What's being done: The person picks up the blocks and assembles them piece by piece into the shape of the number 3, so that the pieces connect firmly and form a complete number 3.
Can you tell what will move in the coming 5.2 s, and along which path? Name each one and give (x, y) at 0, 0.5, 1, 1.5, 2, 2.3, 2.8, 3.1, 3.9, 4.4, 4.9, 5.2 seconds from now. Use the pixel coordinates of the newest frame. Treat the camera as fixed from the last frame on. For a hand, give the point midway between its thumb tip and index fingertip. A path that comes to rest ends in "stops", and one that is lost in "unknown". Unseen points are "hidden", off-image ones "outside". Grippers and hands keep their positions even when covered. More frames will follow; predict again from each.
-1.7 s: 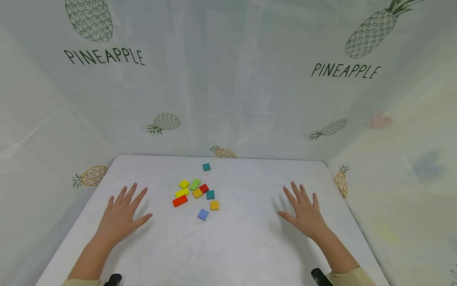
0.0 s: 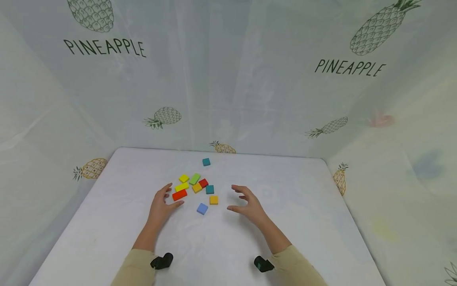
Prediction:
long red-orange rectangular block: (179, 195) (179, 195) (180, 195) (181, 194) (196, 192) (207, 192) (226, 195) (234, 198) (241, 199) (234, 197) (231, 201) (231, 201)
orange-yellow square block: (214, 200) (214, 200) (214, 200) (214, 200) (214, 200) (214, 200) (214, 200) (214, 200) (214, 200) (207, 193) stops
left hand: (176, 195) (174, 199) (172, 199) (174, 199) (189, 196) (202, 196) (220, 199) (229, 201) (237, 202) (230, 200) (226, 203) (226, 203)
right hand: (230, 199) (224, 201) (222, 206) (222, 204) (230, 199) (236, 199) (245, 199) (251, 201) (251, 202) (242, 200) (238, 202) (237, 203)

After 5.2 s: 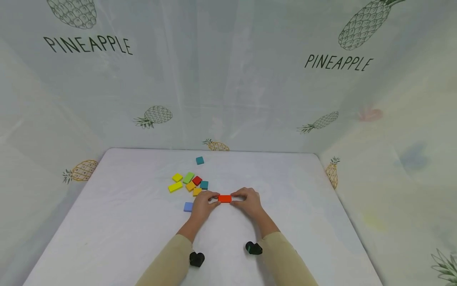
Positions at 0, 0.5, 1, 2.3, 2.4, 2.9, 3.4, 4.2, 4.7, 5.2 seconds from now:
light blue square block: (189, 207) (189, 207) (189, 207) (189, 207) (189, 207) (189, 207) (189, 207) (188, 207) (192, 206) (209, 199)
left hand: (220, 201) (220, 201) (220, 201) (214, 200) (211, 199) (192, 197) (178, 204) (173, 211) (176, 208) (192, 205)
right hand: (231, 201) (231, 200) (231, 200) (228, 198) (225, 197) (204, 198) (189, 208) (184, 211) (188, 211) (206, 202)

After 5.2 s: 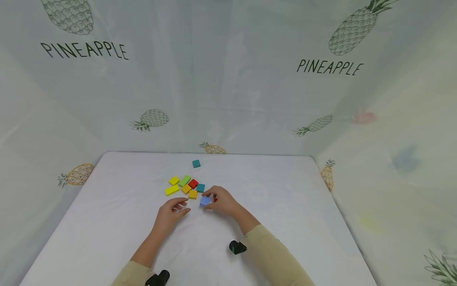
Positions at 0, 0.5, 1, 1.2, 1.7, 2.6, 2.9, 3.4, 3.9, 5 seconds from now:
light blue square block: (205, 201) (218, 198) (229, 198) (233, 197) (233, 200) stops
left hand: (188, 207) (202, 206) (212, 204) stops
right hand: (202, 204) (216, 201) (227, 201) (231, 200) stops

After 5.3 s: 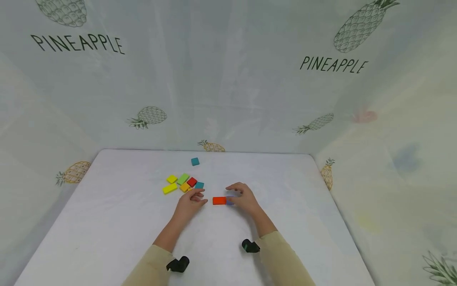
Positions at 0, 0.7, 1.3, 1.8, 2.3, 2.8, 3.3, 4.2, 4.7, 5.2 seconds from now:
orange-yellow square block: (191, 192) (191, 192) (191, 192) (191, 192) (193, 192) (205, 191) (221, 188) (236, 191) stops
left hand: (206, 198) (182, 197) (173, 200) (172, 201) (175, 201) (189, 200) (202, 200) (213, 200) stops
right hand: (227, 196) (200, 195) (190, 195) (188, 195) (190, 195) (202, 193) (219, 192) (237, 193) stops

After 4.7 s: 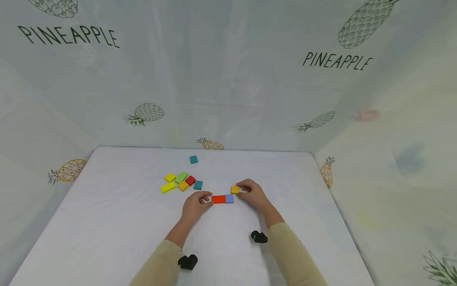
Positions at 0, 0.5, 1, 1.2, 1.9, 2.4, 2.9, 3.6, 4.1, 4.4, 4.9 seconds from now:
left hand: (213, 201) (213, 202) (213, 202) (213, 202) (213, 202) (212, 202) (204, 195) (180, 192) (170, 194) stops
right hand: (238, 192) (237, 192) (237, 193) (237, 193) (236, 193) (236, 193) (231, 190) (198, 191) (185, 191) (183, 189) (182, 188)

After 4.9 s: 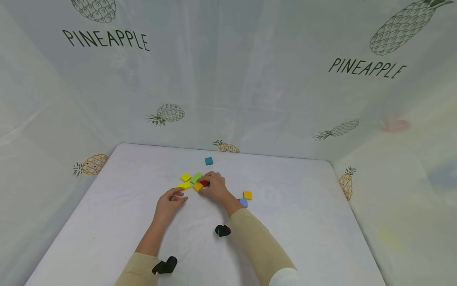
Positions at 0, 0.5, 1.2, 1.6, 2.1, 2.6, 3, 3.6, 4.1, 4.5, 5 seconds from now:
orange-yellow square block: (198, 187) (198, 187) (200, 190) (212, 189) (230, 191) (243, 194) (250, 199) (254, 206) (251, 210) stops
left hand: (184, 195) (183, 195) (187, 195) (194, 195) (209, 196) (220, 197) (227, 199) (228, 202) stops
right hand: (197, 188) (198, 188) (200, 192) (213, 192) (232, 194) (245, 198) (253, 202) (257, 209) (254, 213) stops

